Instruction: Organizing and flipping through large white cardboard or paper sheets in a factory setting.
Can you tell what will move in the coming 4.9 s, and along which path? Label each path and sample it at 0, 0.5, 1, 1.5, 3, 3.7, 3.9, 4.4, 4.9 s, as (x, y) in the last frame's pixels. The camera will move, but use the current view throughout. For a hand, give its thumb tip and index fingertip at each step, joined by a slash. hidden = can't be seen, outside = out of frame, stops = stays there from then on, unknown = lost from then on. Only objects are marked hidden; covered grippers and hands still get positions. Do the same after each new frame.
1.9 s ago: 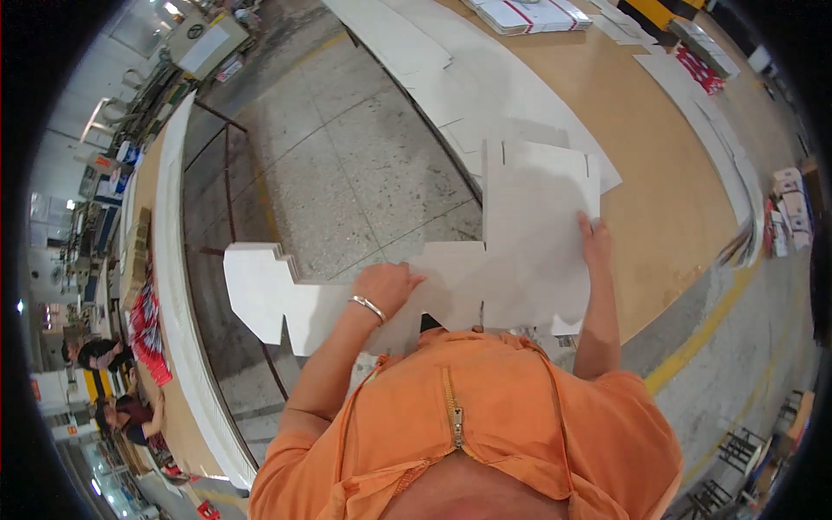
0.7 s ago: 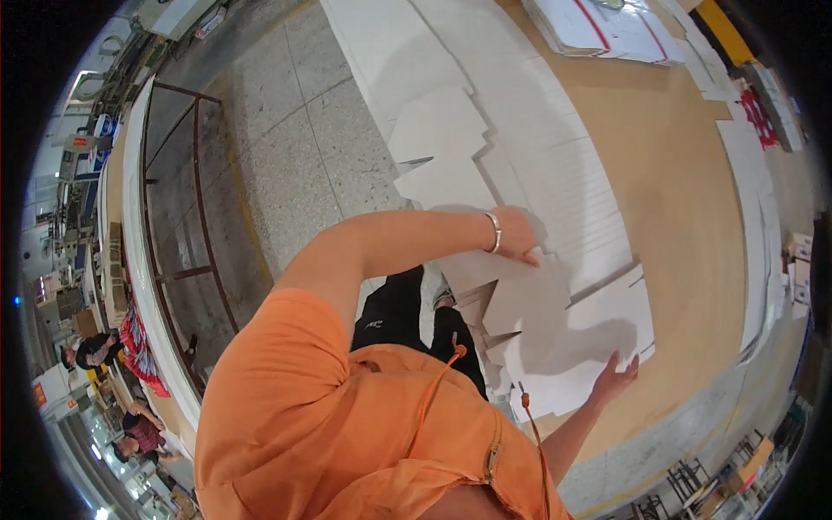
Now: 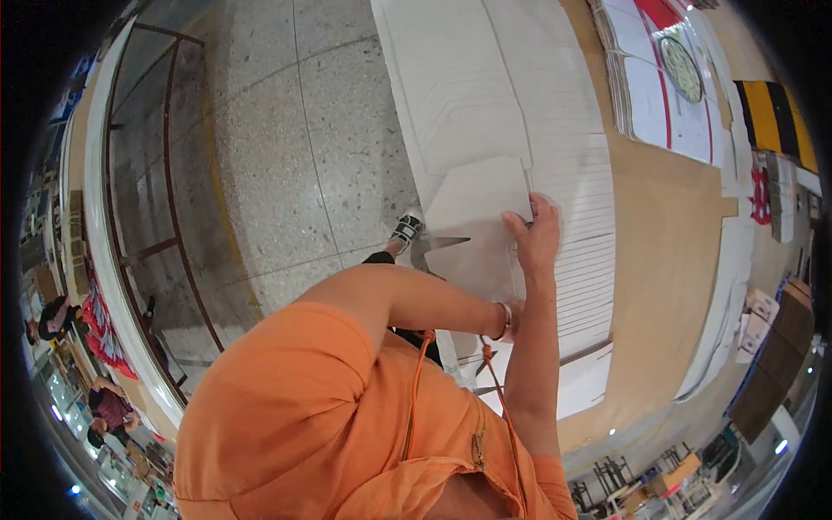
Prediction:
stack of white die-cut carton blanks: (501, 305) (501, 302) (494, 262) (490, 274) (474, 254) (545, 297) (508, 290) (489, 268) (486, 264)
left hand: (530, 338)/(537, 326) (469, 132)/(482, 142) (453, 117)/(473, 144) (450, 137)/(446, 140) (433, 107)/(423, 100) (462, 117)/(470, 110) (445, 116)/(450, 112) (444, 111)/(436, 103) (454, 113)/(442, 105)
right hand: (506, 216)/(535, 195) (524, 220)/(536, 221) (523, 171)/(528, 171) (509, 164)/(520, 163) (670, 516)/(699, 518) unknown

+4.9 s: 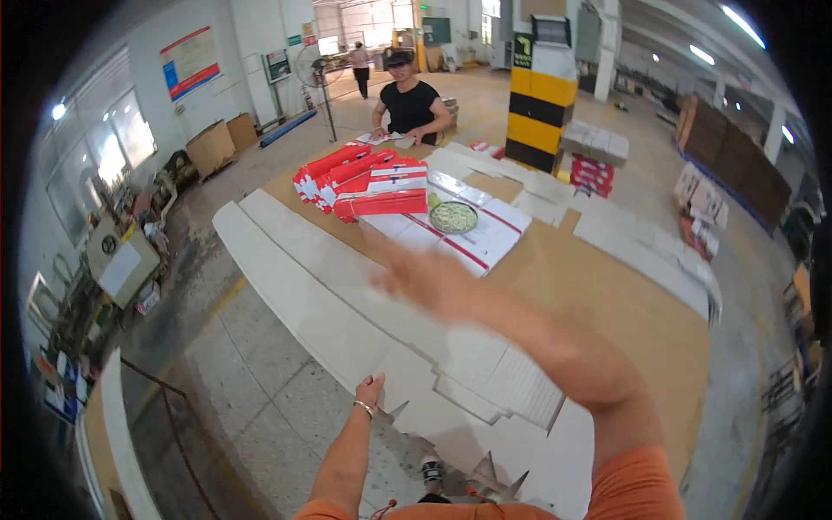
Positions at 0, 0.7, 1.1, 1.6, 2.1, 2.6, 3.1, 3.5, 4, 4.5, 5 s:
stack of white die-cut carton blanks: (481, 439) (488, 433) (488, 435) (494, 436) (503, 441) (495, 433) (490, 431) (522, 450) (496, 443) (507, 447) (509, 449)
left hand: (385, 372)/(379, 373) (388, 372)/(382, 372) (374, 372)/(391, 374) (397, 377)/(397, 372) (434, 404)/(433, 389) (383, 383)/(395, 376) (398, 386)/(393, 380) (496, 478)/(522, 459) (365, 411)/(401, 400) (457, 440)/(455, 420) (461, 460)/(454, 434)
right hand: (390, 288)/(389, 248) (534, 465)/(548, 439) (534, 467)/(548, 441) (539, 464)/(552, 438) (538, 466)/(550, 442) (539, 467)/(550, 443) (540, 468)/(551, 441) (543, 472)/(555, 448) (544, 467)/(555, 442) (550, 464)/(560, 442) (552, 464)/(560, 444)

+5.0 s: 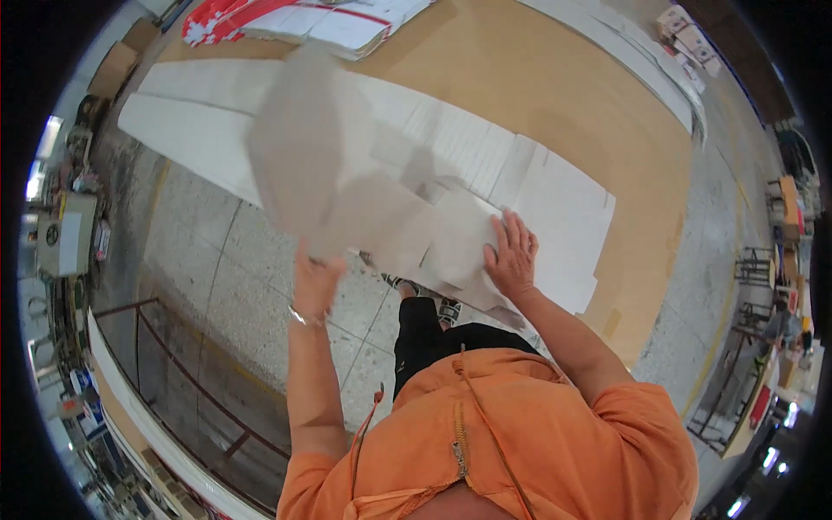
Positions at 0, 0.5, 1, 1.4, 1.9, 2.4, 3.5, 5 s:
stack of white die-cut carton blanks: (422, 227) (422, 226) (483, 242) (439, 240) (497, 275) (440, 239) (429, 236) (444, 243)
left hand: (348, 248)/(336, 215) (353, 217)/(345, 202) (425, 284)/(430, 252) (303, 213)/(314, 206) (449, 307)/(475, 288) (314, 214)/(318, 205) (337, 227)/(332, 222) (344, 230)/(339, 214)
right hand: (492, 250)/(497, 222) (499, 248)/(507, 218) (497, 252)/(504, 221) (486, 251)/(500, 220) (512, 257)/(502, 221) (492, 259)/(500, 224) (508, 269)/(508, 236) (520, 270)/(520, 243)

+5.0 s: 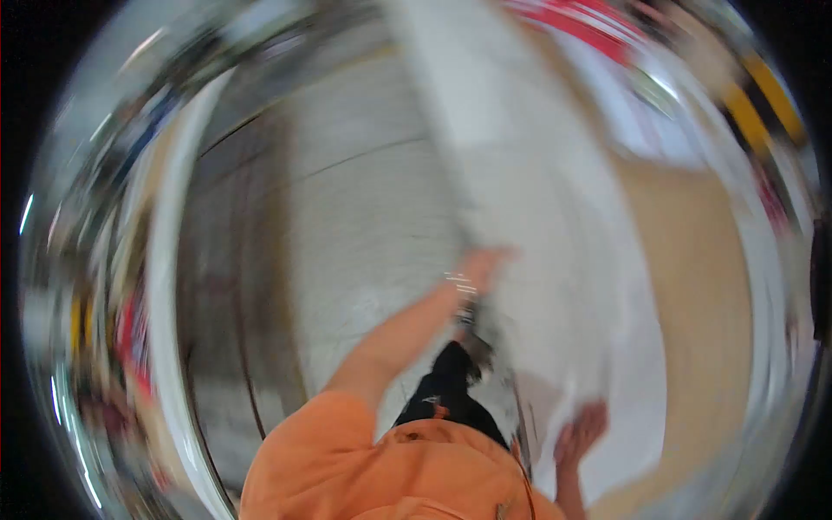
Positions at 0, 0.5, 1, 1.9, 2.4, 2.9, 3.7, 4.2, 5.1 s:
stack of white die-cut carton blanks: (553, 351) (567, 323) (563, 323) (574, 343) (566, 354) (583, 348) (553, 361) (542, 348) (538, 279)
left hand: (499, 262)/(506, 246) (551, 261)/(534, 246) (542, 267)/(536, 244) (542, 265)/(522, 258) (533, 263)/(528, 268) (544, 267)/(522, 280) (518, 266)/(512, 262) (513, 274)/(504, 277) (473, 192)/(466, 199)
right hand: (572, 419)/(592, 403) (578, 420)/(598, 402) (560, 411)/(579, 392) (569, 415)/(589, 401) (585, 437)/(608, 419) (591, 439)/(614, 422) (571, 441)/(596, 423) (584, 429)/(607, 407) (560, 195)/(559, 200)

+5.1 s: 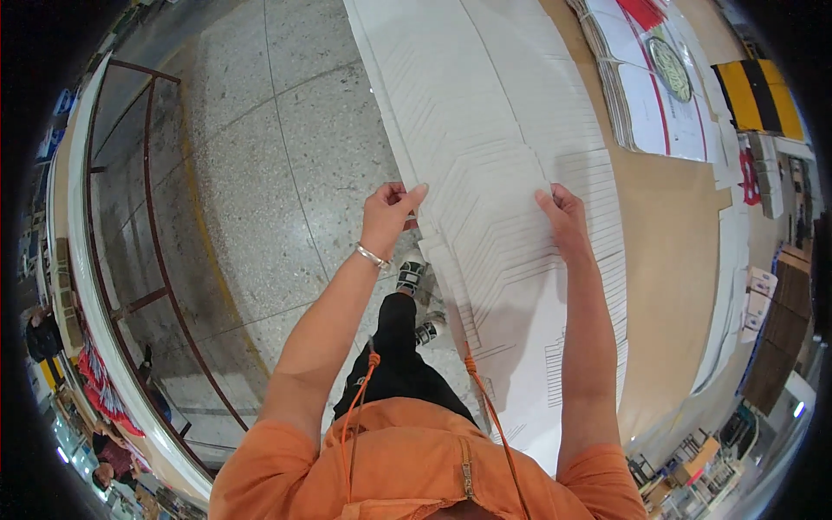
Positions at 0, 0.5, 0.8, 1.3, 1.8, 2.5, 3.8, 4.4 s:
stack of white die-cut carton blanks: (507, 305) (508, 305) (508, 304) (508, 305) (509, 305) (512, 311) (511, 327) (509, 333)
left hand: (423, 188)/(412, 190) (434, 196)/(424, 199) (434, 196)/(424, 198) (435, 196)/(422, 198) (441, 194)/(424, 190) (448, 200)/(432, 193) (462, 228)/(440, 213) (459, 232)/(438, 217)
right hand: (539, 194)/(536, 196) (536, 195)/(545, 191) (538, 200)/(545, 191) (540, 211)/(544, 202) (541, 214)/(547, 201) (545, 229)/(550, 214) (547, 255)/(562, 227) (550, 265)/(566, 235)

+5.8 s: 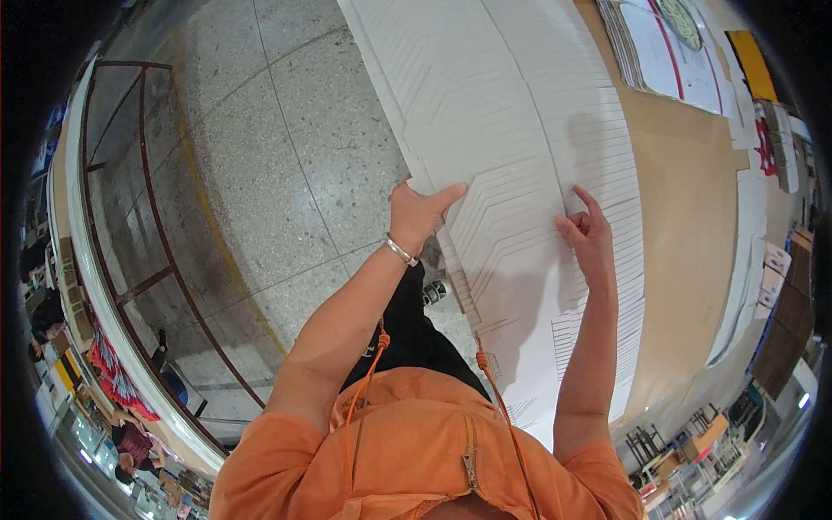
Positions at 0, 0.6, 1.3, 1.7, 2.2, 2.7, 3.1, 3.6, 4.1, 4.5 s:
stack of white die-cut carton blanks: (519, 296) (519, 299) (519, 305) (521, 313) (520, 318) (519, 320) (521, 325) (521, 329) (524, 332) (523, 336)
left hand: (464, 190)/(447, 178) (469, 202)/(453, 195) (471, 213)/(454, 211) (477, 219)/(451, 201) (478, 221)/(456, 204) (477, 226)/(457, 204) (481, 232)/(455, 205) (485, 239)/(457, 206) (487, 254)/(449, 220) (488, 261)/(466, 240)
right hand: (561, 221)/(577, 191) (562, 231)/(578, 200) (562, 243)/(579, 209) (565, 252)/(582, 217) (566, 254)/(584, 220) (563, 258)/(585, 224) (564, 263)/(586, 230) (564, 269)/(587, 236) (565, 276)/(587, 243) (568, 281)/(583, 255)

